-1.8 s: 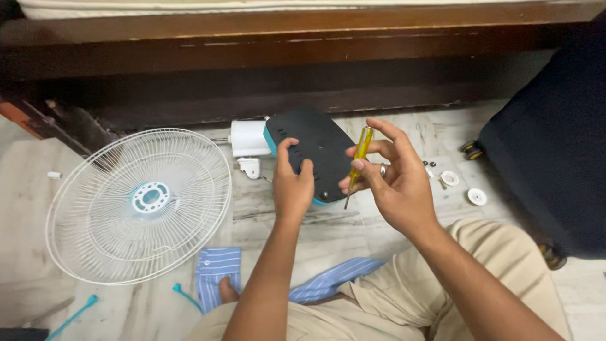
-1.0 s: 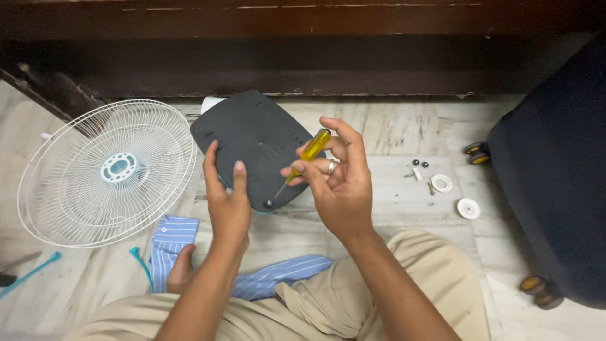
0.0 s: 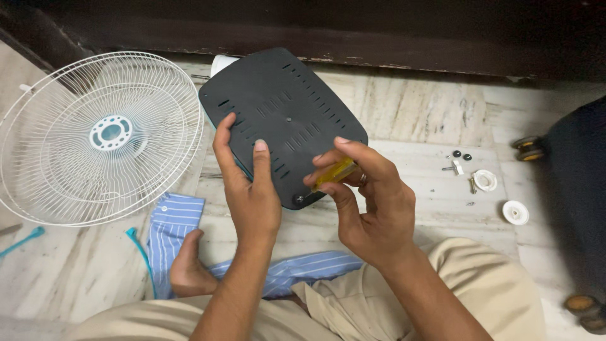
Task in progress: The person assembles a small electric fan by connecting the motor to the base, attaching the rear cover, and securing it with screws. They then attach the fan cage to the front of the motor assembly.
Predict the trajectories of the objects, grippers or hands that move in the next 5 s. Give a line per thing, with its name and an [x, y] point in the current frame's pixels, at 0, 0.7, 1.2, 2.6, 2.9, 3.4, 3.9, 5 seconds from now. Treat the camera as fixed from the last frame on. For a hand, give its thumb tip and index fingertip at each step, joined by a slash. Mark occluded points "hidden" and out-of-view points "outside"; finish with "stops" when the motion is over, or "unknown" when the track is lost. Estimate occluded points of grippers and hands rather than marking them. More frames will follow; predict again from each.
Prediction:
yellow-handled screwdriver: [331, 174] [332, 184] [327, 186] [323, 188] [324, 187] [314, 192] [310, 191] [304, 194]
right hand: [325, 178]/[341, 140] [319, 190]/[337, 154] [316, 191]/[330, 158] [310, 194]/[327, 162] [310, 196]/[330, 158] [321, 196]/[312, 165] [314, 191]/[300, 159] [313, 192]/[304, 174]

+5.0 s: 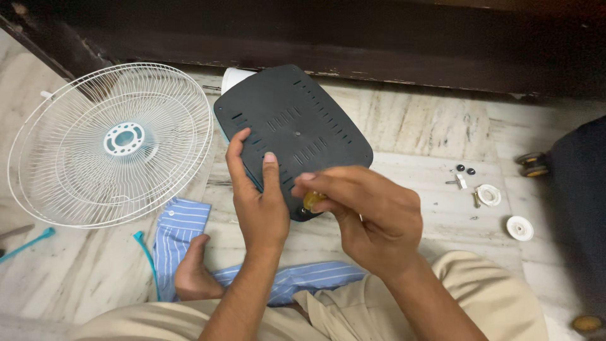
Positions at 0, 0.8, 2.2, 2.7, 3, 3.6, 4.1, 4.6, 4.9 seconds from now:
left hand: [269, 157]/[248, 130] [266, 157]/[246, 130] [269, 161]/[250, 133] [263, 159]/[242, 133] [257, 159]/[236, 135] [258, 159]/[237, 134] [260, 161]/[240, 136] [265, 163]/[245, 137] [258, 159]/[236, 136]
right hand: [322, 197]/[314, 179] [310, 205]/[309, 177] [312, 202]/[307, 183] [317, 196]/[311, 180] [312, 199]/[327, 171] [306, 198]/[298, 173] [302, 201]/[313, 174] [299, 201]/[312, 172] [308, 207]/[295, 180]

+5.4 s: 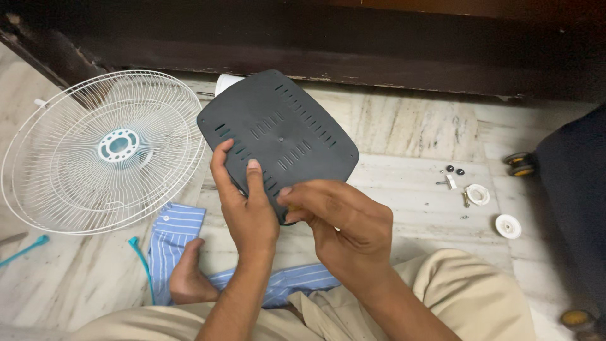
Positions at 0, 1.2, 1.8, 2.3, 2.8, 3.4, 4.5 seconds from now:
teal fan base with black bottom plate: [277, 142] [276, 138] [288, 152] [287, 194] [292, 193] [289, 191] [306, 194]
yellow-handled screwdriver: hidden hidden hidden [445, 188] [370, 185] [371, 183] [359, 180]
small silver screw: [464, 217] hidden hidden hidden hidden hidden [336, 176]
left hand: [251, 163]/[231, 140] [254, 159]/[231, 136] [271, 174]/[252, 147] [265, 218]/[252, 201] [268, 197]/[250, 188] [256, 171]/[230, 150] [295, 187]/[272, 159]
right hand: [296, 205]/[286, 191] [477, 203]/[485, 212] [465, 217]/[479, 215] [429, 186]/[434, 192] [358, 175]/[353, 183] [357, 172]/[355, 179] [338, 173]/[338, 171]

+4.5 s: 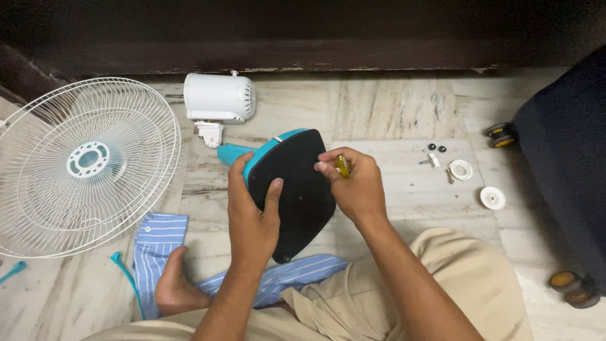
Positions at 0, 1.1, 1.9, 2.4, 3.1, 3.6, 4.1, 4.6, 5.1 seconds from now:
yellow-handled screwdriver: [342, 167] [294, 184] [299, 188] [304, 179] [295, 188] [297, 185] [296, 189] stops
small silver screw: [317, 165] [262, 178] [260, 177] [252, 184] [258, 180] stops
left hand: [277, 180]/[250, 154] [283, 197]/[252, 151] [287, 188]/[250, 150] [267, 180]/[247, 171] [265, 178]/[255, 178] stops
right hand: [320, 162]/[320, 160] [266, 182]/[264, 172] [275, 178]/[274, 164] [304, 179]/[315, 167] [291, 188]/[302, 176] [294, 185]/[303, 175] [292, 188]/[300, 175] [283, 196]/[298, 180] [282, 195]/[295, 189]

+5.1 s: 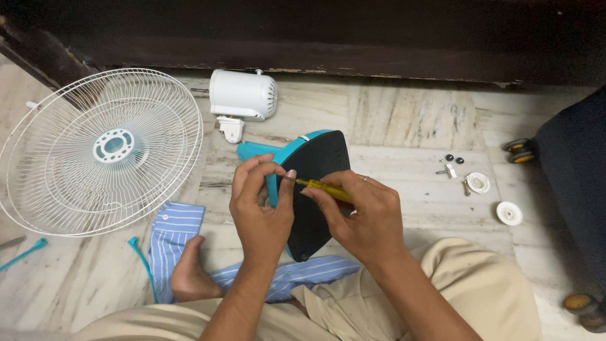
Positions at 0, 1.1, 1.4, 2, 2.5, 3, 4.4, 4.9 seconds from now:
left hand: [291, 175]/[281, 170] [290, 176]/[284, 172] [289, 177]/[283, 174] [289, 176]/[284, 173] [288, 178]/[285, 172] [291, 175]/[283, 171] [294, 180]/[265, 159] [296, 182]/[276, 154]
right hand: [309, 191]/[322, 185] [314, 187]/[326, 180] [307, 192]/[324, 176] [313, 193]/[329, 173] [313, 190]/[326, 179] [313, 193]/[322, 181] [310, 191]/[318, 185] [312, 191]/[317, 177]

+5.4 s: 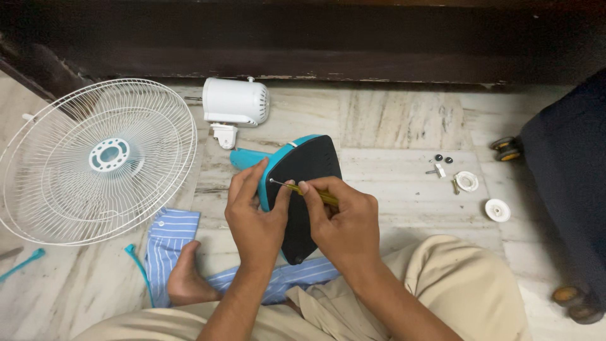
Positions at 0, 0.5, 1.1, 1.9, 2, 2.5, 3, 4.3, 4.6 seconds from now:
teal fan base with black bottom plate: [297, 192] [298, 191] [298, 192] [298, 200] [298, 200] [296, 203] stops
yellow-handled screwdriver: [312, 194] [313, 196] [315, 192] [459, 141] [472, 135] [471, 147] [442, 149] [449, 148] [448, 147]
left hand: [288, 186]/[269, 158] [289, 183]/[267, 159] [290, 182]/[263, 163] [298, 189]/[266, 162] [292, 189]/[267, 161] [279, 194]/[267, 166] stops
right hand: [303, 186]/[304, 186] [299, 188]/[302, 186] [304, 182]/[307, 188] [453, 135]/[454, 136] [467, 129]/[466, 133] [456, 154]/[461, 153] [436, 160]/[446, 155] [445, 156]/[451, 153] [442, 158]/[454, 155]

